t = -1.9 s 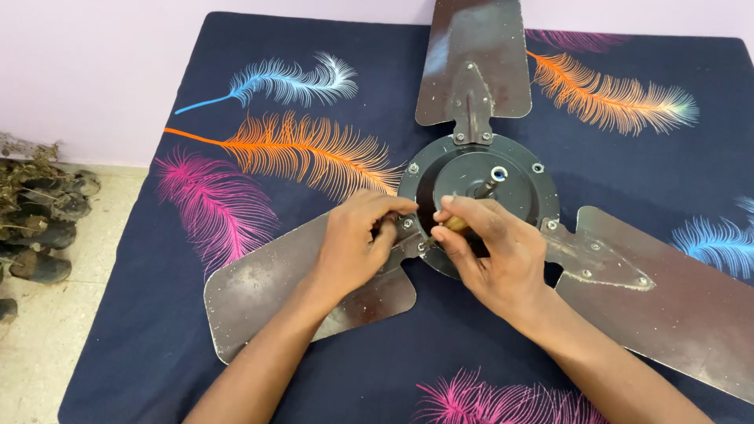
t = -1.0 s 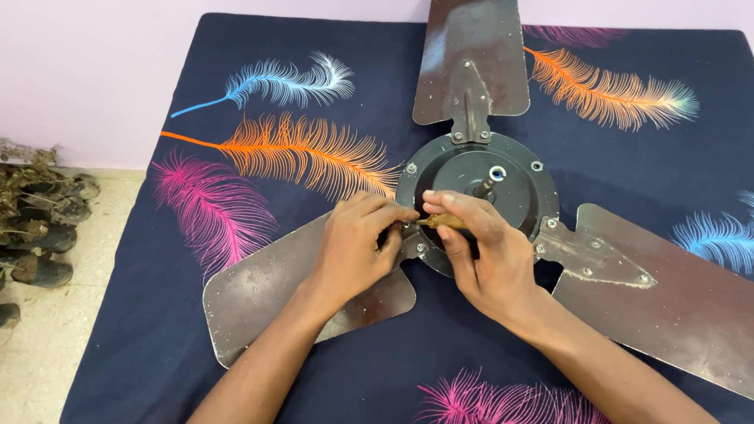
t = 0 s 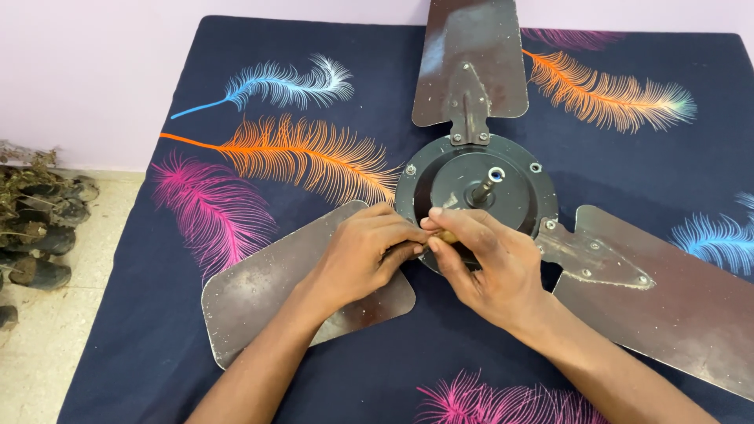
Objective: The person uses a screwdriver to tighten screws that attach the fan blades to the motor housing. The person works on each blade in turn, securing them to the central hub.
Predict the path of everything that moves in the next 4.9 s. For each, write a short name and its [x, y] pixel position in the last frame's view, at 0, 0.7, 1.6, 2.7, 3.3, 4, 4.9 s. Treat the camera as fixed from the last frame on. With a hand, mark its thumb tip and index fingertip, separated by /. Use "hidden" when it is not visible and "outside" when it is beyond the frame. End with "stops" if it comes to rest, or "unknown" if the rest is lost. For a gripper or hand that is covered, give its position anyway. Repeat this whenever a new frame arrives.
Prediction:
small screwdriver with amber handle: [445, 237] [427, 228] [422, 196] [409, 203] stops
left hand: [417, 251]/[423, 237] [380, 216]/[394, 200] [406, 224]/[409, 212] stops
right hand: [432, 236]/[441, 209] [429, 236]/[423, 208] [416, 197]/[414, 160] [407, 205]/[403, 183] [403, 203]/[406, 178] [409, 204]/[404, 180] [409, 210]/[400, 184]

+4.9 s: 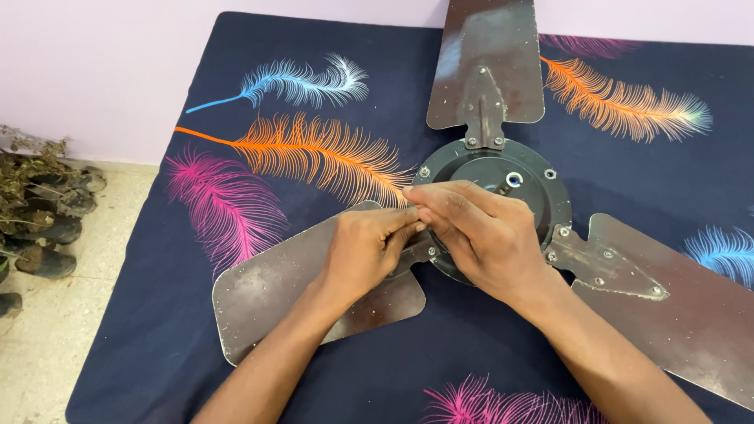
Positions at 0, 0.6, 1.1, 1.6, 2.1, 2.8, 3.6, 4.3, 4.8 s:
small screwdriver with amber handle: [421, 205] [420, 205] [423, 210] [421, 219] [432, 212] [444, 199] [442, 202] [438, 207] [476, 188]
left hand: [417, 224]/[423, 213] [421, 226]/[422, 209] [422, 228]/[419, 213] [415, 231]/[419, 217] [405, 235]/[426, 210] [424, 231]/[427, 212] [423, 231]/[424, 212] [407, 228]/[425, 210] [403, 232]/[419, 200]
right hand: [424, 212]/[417, 186] [427, 208]/[411, 178] [427, 217]/[407, 179] [421, 224]/[402, 189] [412, 220]/[415, 178] [427, 201]/[431, 160] [437, 201]/[428, 169] [426, 211]/[424, 173] [460, 185]/[475, 139]

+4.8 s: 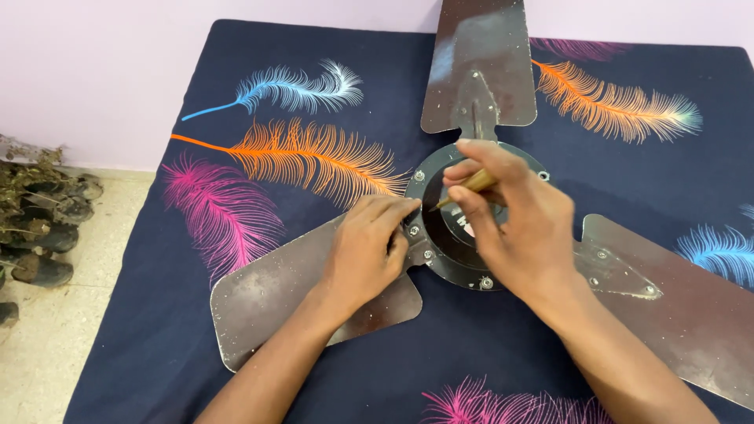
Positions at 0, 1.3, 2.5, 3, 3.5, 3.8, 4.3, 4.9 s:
small screwdriver with amber handle: [469, 186] [576, 245] [455, 121] [436, 126] [435, 128] [433, 133] [433, 132] [429, 144]
left hand: [398, 232]/[414, 199] [476, 268]/[488, 259] [406, 174]/[410, 162] [408, 169]/[416, 151] [409, 170]/[417, 154] [415, 170]/[417, 155] [422, 164]/[419, 152] [424, 166]/[420, 152]
right hand: [453, 183]/[467, 138] [559, 248]/[600, 205] [429, 123]/[449, 78] [418, 136]/[433, 104] [419, 137]/[433, 107] [420, 133]/[424, 108] [419, 124]/[420, 99] [424, 130]/[407, 111]

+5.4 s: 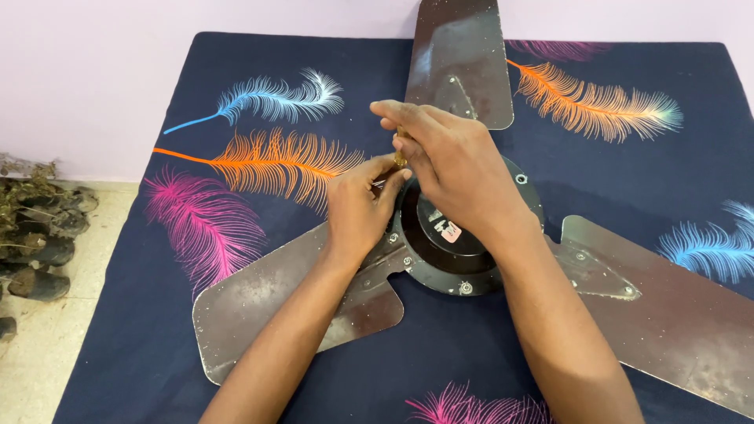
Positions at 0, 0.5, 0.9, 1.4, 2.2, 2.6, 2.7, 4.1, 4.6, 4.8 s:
right hand: [402, 138]/[378, 102] [395, 142]/[381, 122] [399, 142]/[380, 115] [392, 138]/[391, 117] [389, 143]/[390, 116] [391, 144]/[386, 119] [386, 146]/[387, 124] [391, 145]/[388, 109] [390, 144]/[383, 121] [392, 146]/[374, 123]

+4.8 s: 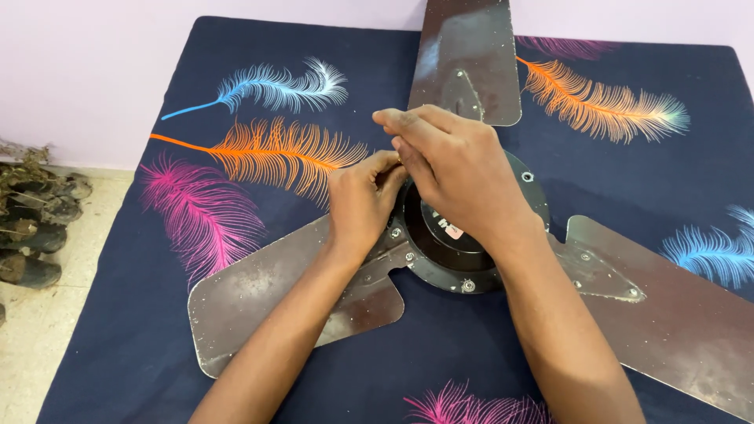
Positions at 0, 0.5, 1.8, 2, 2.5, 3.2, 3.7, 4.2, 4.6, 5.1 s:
small screwdriver with amber handle: [401, 151] [401, 146] [404, 136] [403, 140] [406, 138] [406, 134] [407, 139] [409, 135] [442, 117] [485, 102]
left hand: [406, 167]/[402, 156] [405, 167]/[401, 155] [403, 167]/[402, 152] [403, 167]/[402, 155] [403, 168]/[402, 155] [403, 166]/[403, 157] [406, 166]/[403, 156] [406, 164]/[404, 157] [396, 176]/[409, 144] [409, 183]/[428, 161]
right hand: [397, 138]/[379, 114] [400, 135]/[382, 101] [399, 136]/[385, 101] [400, 134]/[384, 104] [403, 141]/[389, 114] [399, 140]/[402, 114] [403, 143]/[381, 110] [394, 142]/[397, 111] [423, 115]/[434, 88] [470, 96]/[484, 77]

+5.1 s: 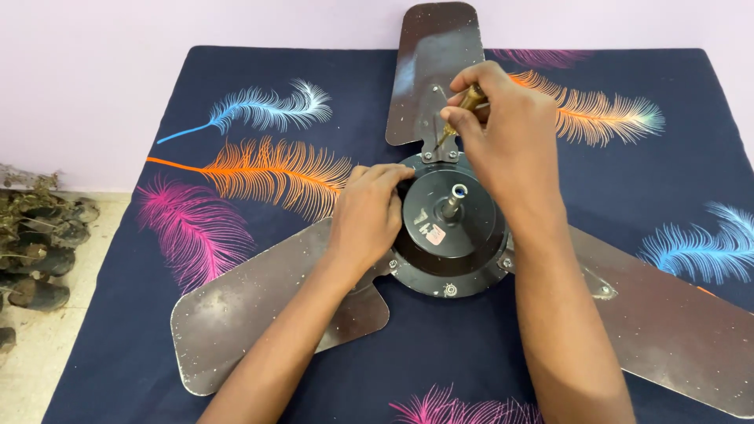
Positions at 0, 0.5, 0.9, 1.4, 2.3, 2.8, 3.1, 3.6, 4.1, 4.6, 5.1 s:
small screwdriver with amber handle: [461, 112] [453, 108] [449, 105] [447, 109] [449, 109] [449, 107] [448, 105] [445, 107] [456, 105] [479, 101] [478, 106]
left hand: [393, 192]/[411, 170] [419, 155]/[433, 133] [416, 159]/[431, 135] [416, 160]/[430, 134] [417, 159]/[431, 136] [418, 159]/[432, 136] [419, 159]/[431, 135] [417, 160]/[431, 135] [422, 159]/[435, 133] [437, 166]/[454, 141] [440, 170]/[454, 131]
right hand: [446, 106]/[458, 88] [437, 107]/[446, 87] [438, 109]/[437, 73] [434, 101]/[436, 74] [438, 106]/[443, 66] [438, 105]/[441, 70] [443, 107]/[441, 70] [427, 111]/[440, 86] [441, 101]/[445, 82] [464, 93]/[476, 79] [471, 108]/[469, 68]

